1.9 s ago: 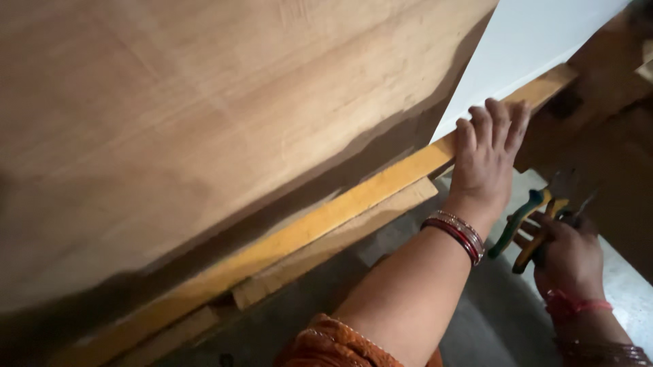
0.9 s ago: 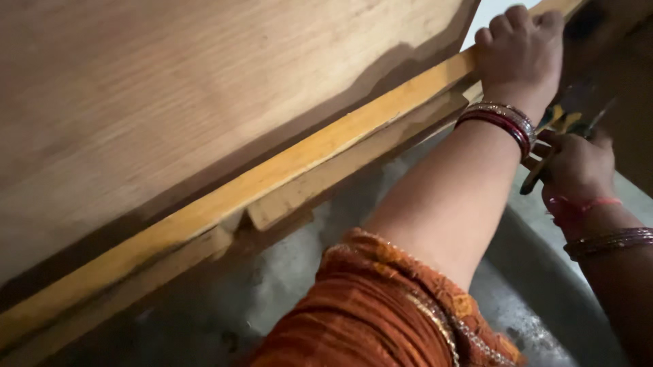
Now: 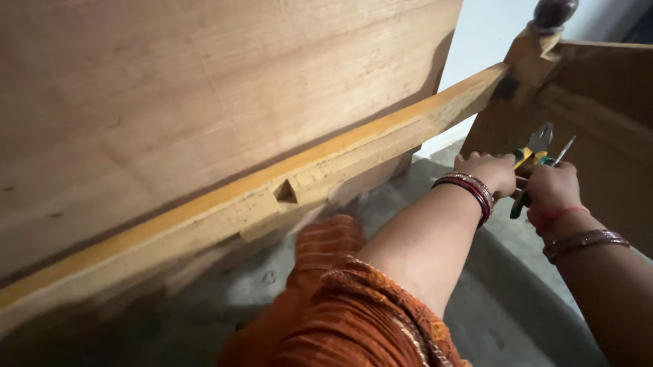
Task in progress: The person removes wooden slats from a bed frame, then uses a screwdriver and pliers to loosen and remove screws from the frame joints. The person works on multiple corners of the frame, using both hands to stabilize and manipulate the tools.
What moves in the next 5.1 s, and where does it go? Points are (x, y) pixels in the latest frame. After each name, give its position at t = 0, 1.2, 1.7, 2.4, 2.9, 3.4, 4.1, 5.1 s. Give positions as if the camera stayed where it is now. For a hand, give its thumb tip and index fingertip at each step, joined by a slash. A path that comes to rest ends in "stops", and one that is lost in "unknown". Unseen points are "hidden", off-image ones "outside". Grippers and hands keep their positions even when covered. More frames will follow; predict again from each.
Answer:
green and yellow handled pliers: (530, 155) (558, 120) (548, 119) (550, 127) (548, 116) (543, 126) (513, 134) (496, 131)
dark green handled screwdriver: (552, 163) (580, 128) (570, 123) (573, 130) (570, 118) (567, 136) (529, 143) (529, 130)
left hand: (502, 185)/(506, 170) (548, 118)/(556, 131) (543, 125)/(542, 141) (538, 135)/(539, 145) (581, 121)/(556, 132) (571, 126)/(536, 142) (530, 133)/(507, 151) (513, 144)/(503, 154)
right hand: (529, 165)/(528, 165) (550, 130)/(538, 135) (547, 137)/(547, 151) (544, 134)/(535, 138) (546, 127)/(541, 125) (544, 136)/(539, 137) (521, 168)/(515, 167) (518, 140)/(509, 135)

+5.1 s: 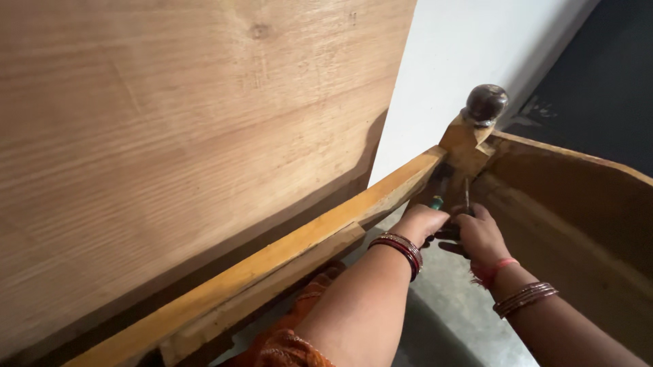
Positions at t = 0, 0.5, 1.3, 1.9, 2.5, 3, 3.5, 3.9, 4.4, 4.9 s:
green and yellow handled pliers: (436, 202) (421, 231) (401, 231) (404, 222) (407, 251) (386, 274) (370, 292) hidden hidden hidden
dark green handled screwdriver: (467, 208) (450, 213) (432, 218) (426, 229) (417, 257) (391, 293) (385, 296) (397, 274) (444, 244) (499, 226)
left hand: (451, 216)/(442, 225) (426, 243)/(414, 246) (417, 247)/(403, 244) (413, 230)/(397, 224) (403, 263)/(394, 252) (381, 296)/(378, 289) (377, 298)/(375, 294) (390, 279)/(391, 274) (431, 250)/(435, 233) (487, 233)/(494, 202)
right hand: (457, 216)/(449, 210) (443, 224)/(441, 217) (423, 226)/(426, 217) (410, 236)/(412, 249) (399, 262)/(404, 277) (373, 299)/(377, 298) (356, 312)/(355, 306) (384, 281)/(390, 281) (436, 264)/(442, 251) (496, 252)/(505, 228)

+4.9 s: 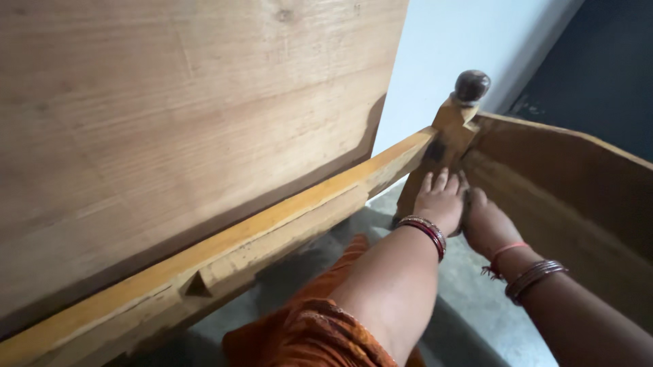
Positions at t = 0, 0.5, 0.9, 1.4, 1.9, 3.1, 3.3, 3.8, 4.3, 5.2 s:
dark green handled screwdriver: (467, 194) (498, 189) (516, 186) (491, 180) (486, 183) (461, 170) (462, 168) stops
left hand: (459, 199)/(464, 177) (477, 195)/(486, 172) (510, 173)/(512, 161) (488, 180)/(492, 169) (485, 171)/(481, 169) (481, 164)/(461, 168) (482, 163)/(461, 167) (466, 173)/(469, 171) (469, 170)/(464, 164) (467, 169)/(464, 164)
right hand: (465, 211)/(472, 195) (495, 197)/(502, 180) (507, 183)/(511, 197) (482, 193)/(477, 187) (473, 185)/(476, 191) (464, 182)/(470, 174) (464, 183)/(466, 173) (464, 178)/(465, 164) (470, 177)/(470, 164) (470, 176)/(466, 163)

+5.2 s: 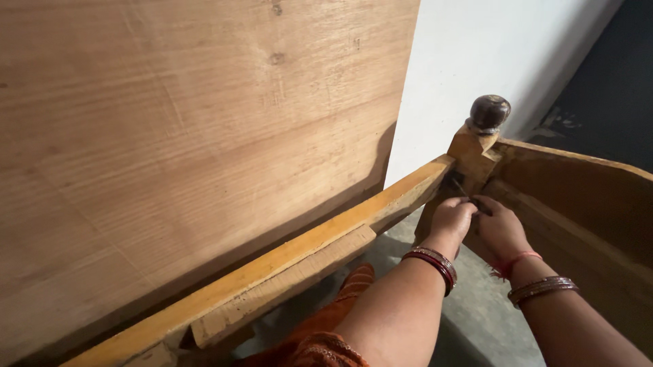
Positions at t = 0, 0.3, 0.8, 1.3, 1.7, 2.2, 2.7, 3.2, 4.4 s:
dark green handled screwdriver: (472, 201) (471, 200) (469, 202) (466, 213) (467, 221) (463, 212) (467, 213) (469, 210) (467, 202)
left hand: (474, 206)/(472, 200) (475, 207)/(474, 201) (473, 207)/(471, 202) (462, 209)/(465, 216) (466, 209)/(466, 219) (462, 204)/(459, 217) (466, 205)/(458, 221) (466, 205)/(459, 221) (457, 200)/(462, 194)
right hand: (477, 214)/(473, 199) (478, 217)/(472, 199) (480, 219)/(470, 201) (468, 222)/(465, 213) (468, 219)/(458, 219) (460, 222)/(478, 211) (469, 213)/(474, 211) (467, 215)/(479, 207) (473, 212)/(475, 199)

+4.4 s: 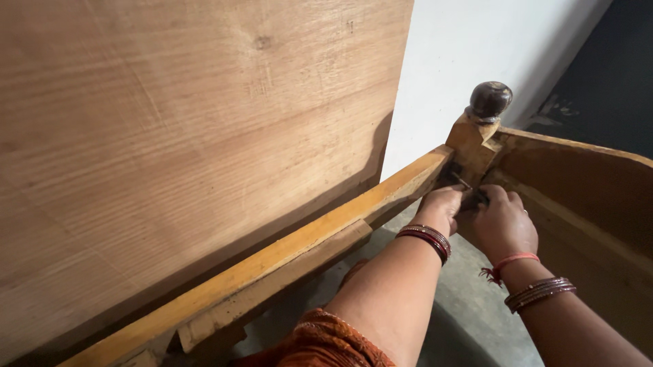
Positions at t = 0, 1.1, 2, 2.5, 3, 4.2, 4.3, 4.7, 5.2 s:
dark green handled screwdriver: (474, 193) (473, 188) (473, 189) (473, 189) (475, 194) (475, 195) (480, 197) (470, 190) (474, 207)
left hand: (463, 191)/(469, 184) (468, 190)/(467, 180) (470, 191)/(467, 181) (468, 181)/(469, 184) (472, 182)/(471, 197) (475, 183)/(474, 196) (480, 184)/(481, 195) (473, 178)/(479, 185) (466, 210)/(468, 214)
right hand: (482, 203)/(484, 189) (479, 199)/(482, 184) (480, 201)/(482, 184) (480, 200)/(482, 186) (481, 201)/(483, 194) (485, 199)/(475, 196) (487, 196)/(475, 196) (474, 214)/(479, 193) (476, 217)/(485, 215)

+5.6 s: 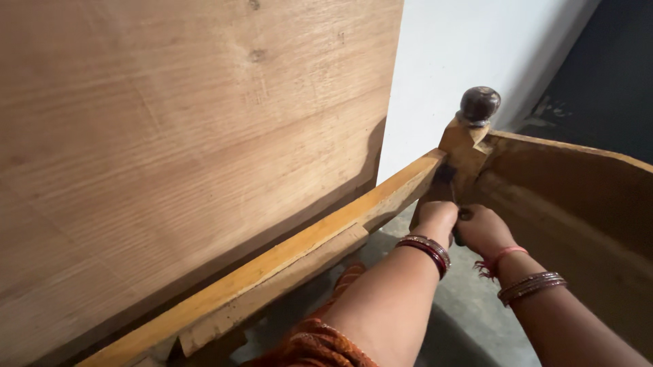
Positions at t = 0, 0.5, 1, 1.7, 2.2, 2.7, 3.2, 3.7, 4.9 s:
left hand: (456, 205)/(451, 209) (460, 205)/(465, 207) (458, 204)/(458, 207) (457, 203)/(451, 208) (456, 208)/(451, 212) (453, 210)/(451, 223) (453, 226)/(447, 219) (433, 221)/(429, 221) (461, 202)/(452, 197)
right hand: (458, 220)/(460, 228) (456, 222)/(457, 217) (456, 221)/(452, 226) (454, 217)/(448, 222) (459, 213)/(450, 221) (453, 210)/(439, 212) (453, 209)/(445, 217) (462, 220)/(459, 219) (464, 216)/(460, 206)

